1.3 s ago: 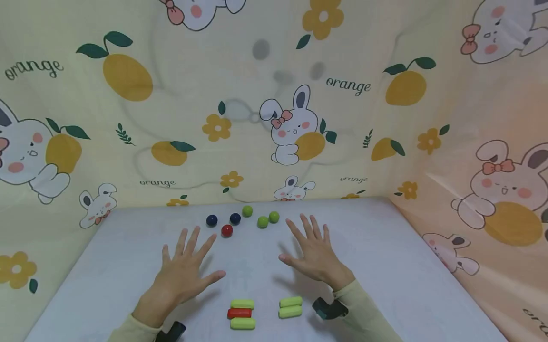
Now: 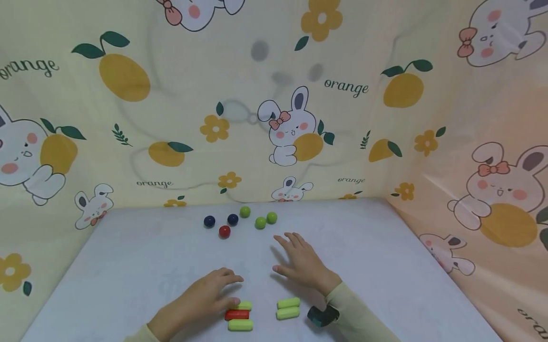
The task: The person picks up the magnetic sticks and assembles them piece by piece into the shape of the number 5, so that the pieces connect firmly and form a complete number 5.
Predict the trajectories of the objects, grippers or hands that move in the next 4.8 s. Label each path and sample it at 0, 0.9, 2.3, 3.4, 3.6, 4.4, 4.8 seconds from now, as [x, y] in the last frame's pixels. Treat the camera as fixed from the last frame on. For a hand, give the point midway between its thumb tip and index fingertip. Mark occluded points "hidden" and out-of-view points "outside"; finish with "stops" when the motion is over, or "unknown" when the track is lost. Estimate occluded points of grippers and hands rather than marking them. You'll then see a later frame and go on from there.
light green magnetic stick: [243, 306] [238, 302] [245, 268] stops
green magnetic ball: [260, 223] [260, 223] [260, 223] [264, 226] [265, 229] [265, 246] [260, 257]
left hand: [248, 293] [246, 305] [250, 270] [250, 270] [250, 270] [249, 267] [248, 266]
right hand: [279, 251] [278, 239] [267, 221] [269, 226] [271, 229] [267, 247] [265, 259]

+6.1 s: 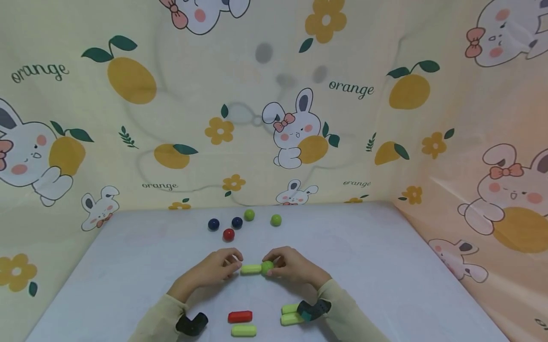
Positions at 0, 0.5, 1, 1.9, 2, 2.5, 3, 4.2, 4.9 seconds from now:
dark blue magnetic ball: [214, 224] [214, 224] [214, 224] [214, 224] [214, 224] [213, 224] [212, 228] [208, 254] [228, 268]
left hand: [248, 264] [246, 262] [235, 247] [217, 221] [217, 219] [218, 219] [218, 227] [217, 255] [237, 268]

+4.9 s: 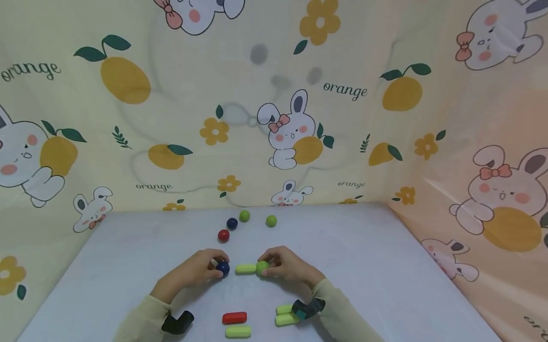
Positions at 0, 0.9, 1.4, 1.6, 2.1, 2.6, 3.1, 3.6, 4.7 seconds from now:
light green magnetic stick: [246, 269] [246, 267] [247, 266] [247, 265] [248, 263] [249, 262] [249, 262] [249, 262] [252, 259]
green magnetic ball: [262, 268] [263, 266] [263, 265] [263, 264] [264, 262] [264, 261] [264, 261] [264, 261] [267, 258]
dark blue magnetic ball: [223, 269] [229, 267] [231, 265] [230, 265] [231, 264] [232, 262] [232, 262] [232, 262] [236, 259]
red magnetic stick: [235, 317] [235, 317] [235, 317] [235, 317] [235, 317] [235, 317] [237, 319] [237, 297] [233, 277]
left hand: [231, 269] [238, 268] [237, 264] [234, 265] [234, 260] [252, 286] [243, 319] [247, 293] [241, 273]
right hand: [264, 268] [264, 267] [265, 264] [265, 263] [266, 262] [266, 261] [266, 262] [267, 260] [270, 257]

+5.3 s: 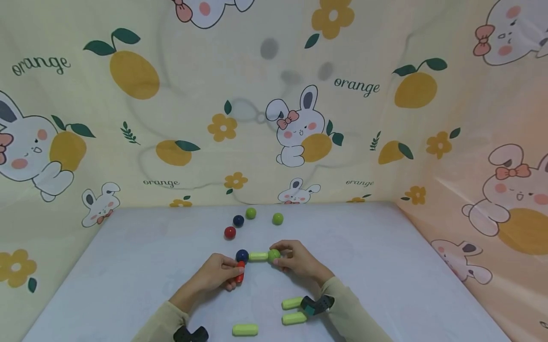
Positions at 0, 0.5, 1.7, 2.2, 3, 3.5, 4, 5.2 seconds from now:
red magnetic ball: [230, 232] [230, 232] [230, 232] [230, 232] [230, 232] [229, 233] [225, 242] [224, 263]
left hand: [248, 269] [247, 272] [243, 266] [229, 246] [232, 229] [237, 232] [236, 244] [233, 266]
right hand: [276, 255] [276, 255] [276, 256] [276, 255] [275, 255] [275, 256] [273, 251] [249, 261]

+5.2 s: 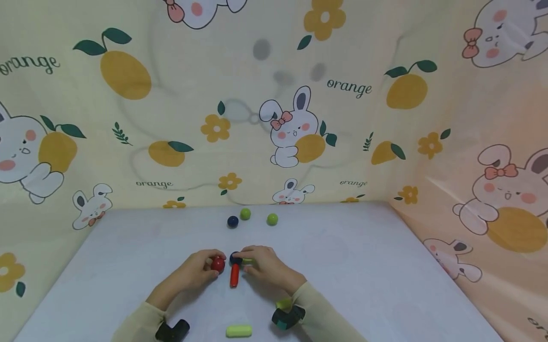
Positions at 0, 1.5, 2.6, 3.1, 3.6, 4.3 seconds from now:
light green magnetic stick: [247, 260] [247, 260] [247, 260] [247, 260] [253, 256] [251, 246]
green magnetic ball: [268, 257] [268, 257] [268, 257] [268, 257] [268, 255] [265, 245]
dark blue magnetic ball: [235, 258] [235, 258] [235, 258] [235, 258] [237, 256] [236, 246]
red magnetic stick: [235, 276] [235, 276] [235, 276] [235, 276] [236, 272] [234, 262]
red magnetic ball: [218, 264] [231, 290] [233, 290] [233, 291] [235, 288] [233, 279]
left hand: [227, 267] [235, 291] [238, 289] [240, 288] [243, 285] [243, 274]
right hand: [243, 262] [242, 259] [255, 250] [266, 239] [270, 244] [292, 301]

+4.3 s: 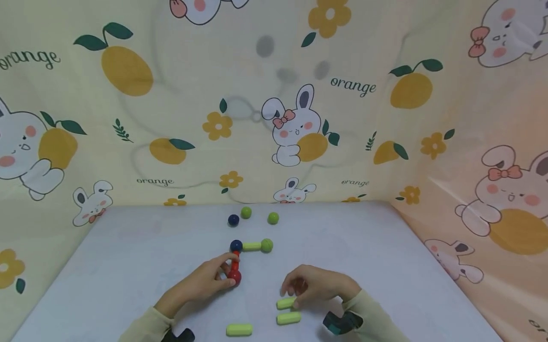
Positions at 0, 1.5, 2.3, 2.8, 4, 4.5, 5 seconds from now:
light green magnetic stick: [287, 303] [258, 272] [254, 274] stops
right hand: [292, 300] [265, 272] [261, 272] [259, 271] [260, 272] [269, 257] [279, 246]

